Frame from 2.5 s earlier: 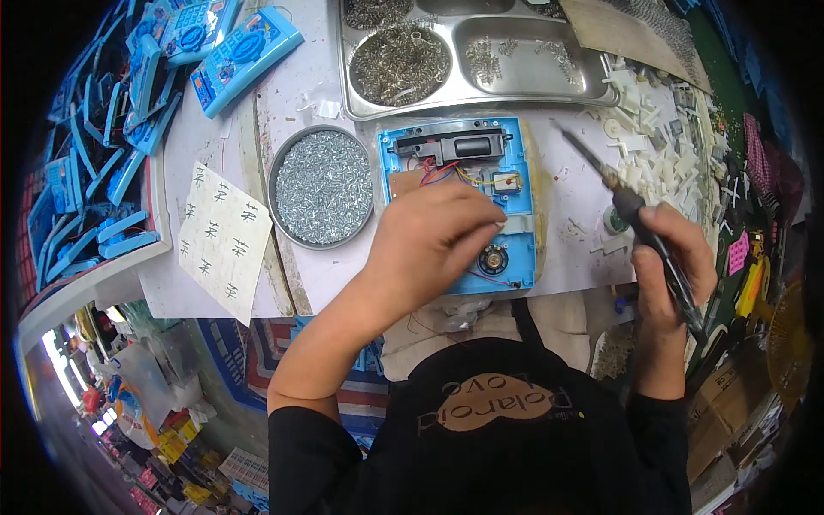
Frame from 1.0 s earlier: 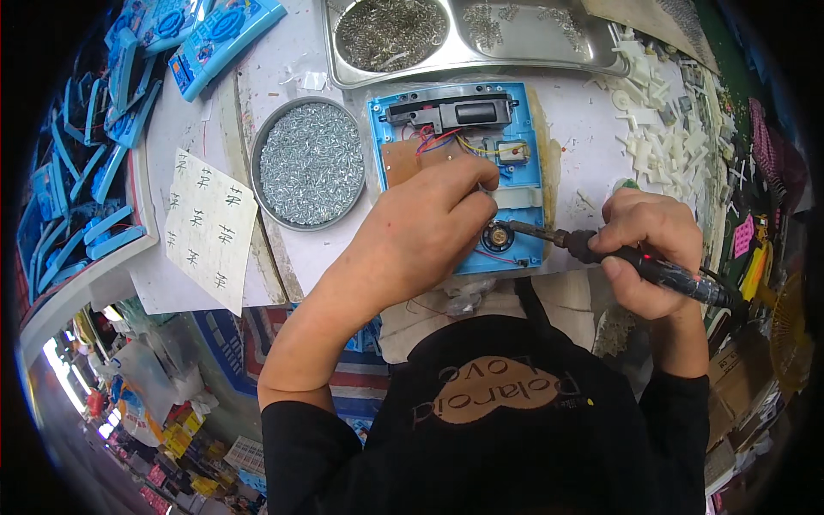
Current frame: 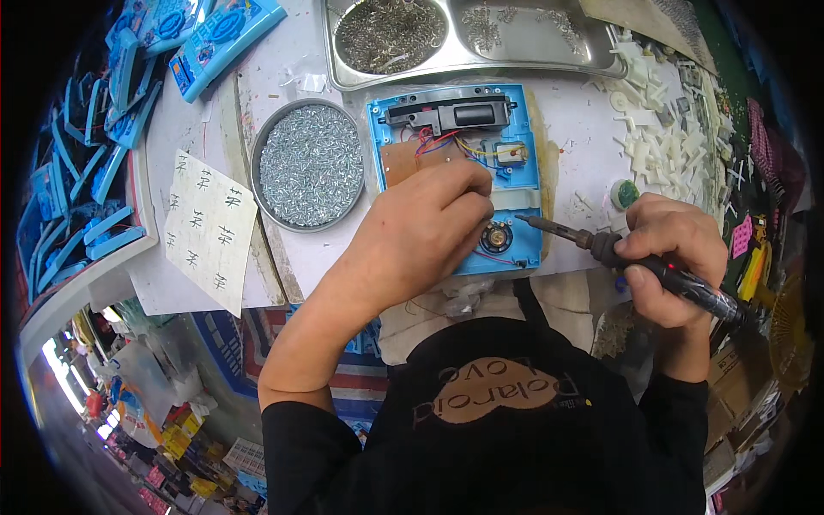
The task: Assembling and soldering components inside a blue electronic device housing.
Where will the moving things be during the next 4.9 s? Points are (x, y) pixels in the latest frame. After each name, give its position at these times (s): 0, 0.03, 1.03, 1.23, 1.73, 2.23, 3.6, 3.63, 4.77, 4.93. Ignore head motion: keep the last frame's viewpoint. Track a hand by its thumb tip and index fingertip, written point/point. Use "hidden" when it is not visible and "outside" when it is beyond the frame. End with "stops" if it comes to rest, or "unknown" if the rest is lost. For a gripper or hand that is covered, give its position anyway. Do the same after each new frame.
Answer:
black soldering iron: (631, 256) (631, 256) (617, 256) (616, 256) (690, 264) (788, 263) hidden hidden (792, 200) (792, 200)
left hand: (470, 225)/(486, 211) (471, 225)/(486, 211) (473, 231)/(487, 219) (474, 234)/(487, 222) (467, 234)/(482, 220) (459, 228)/(476, 214) (458, 233)/(474, 213) (459, 234)/(474, 213) (484, 203)/(490, 160) (480, 204)/(488, 162)
right hand: (625, 271)/(628, 248) (625, 272)/(628, 248) (604, 272)/(601, 247) (600, 267)/(597, 245) (701, 290)/(703, 252) (797, 251)/(795, 250) (534, 200)/(554, 188) (541, 183)/(564, 172) (509, 161)/(531, 151) (518, 154)/(533, 145)

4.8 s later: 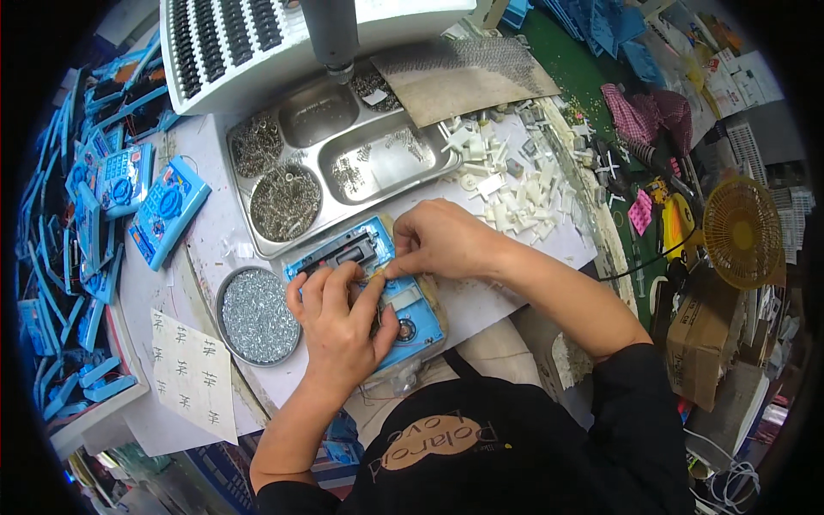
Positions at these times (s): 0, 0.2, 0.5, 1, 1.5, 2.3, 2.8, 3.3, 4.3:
blue plastic back cover: hidden hidden hidden hidden (607, 97) (371, 291) (364, 300) (364, 298) (356, 303)
left hand: (387, 309)/(378, 278) (384, 311)/(377, 280) (368, 292)/(364, 275) (371, 263)/(354, 241) (368, 248)/(364, 207) (355, 306)/(292, 267) (345, 319)/(290, 282) (312, 336)/(286, 312) (296, 299)/(291, 302)
right hand: (394, 271)/(410, 255) (398, 264)/(410, 250) (537, 18)/outside unknown

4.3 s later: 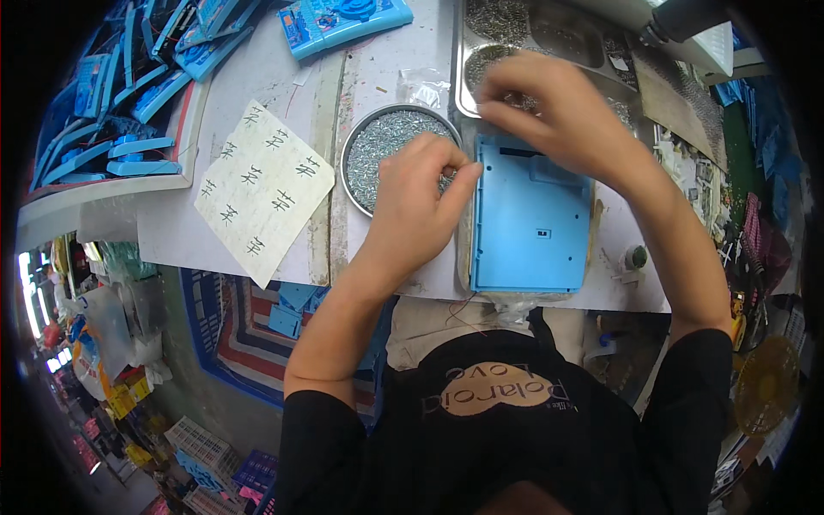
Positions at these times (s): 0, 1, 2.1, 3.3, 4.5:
dark electric screwdriver: (688, 18) (688, 18) hidden hidden (676, 96)
small metal spring: hidden hidden (593, 209) (575, 302) (546, 254)
left hand: (468, 172)/(457, 172) (473, 191)/(449, 190) (397, 177)/(392, 172) (569, 313)/(562, 311) (540, 257)/(540, 247)
right hand: (486, 114)/(490, 105) (589, 138)/(592, 139) (595, 218)/(599, 206) (563, 320)/(585, 299) unknown

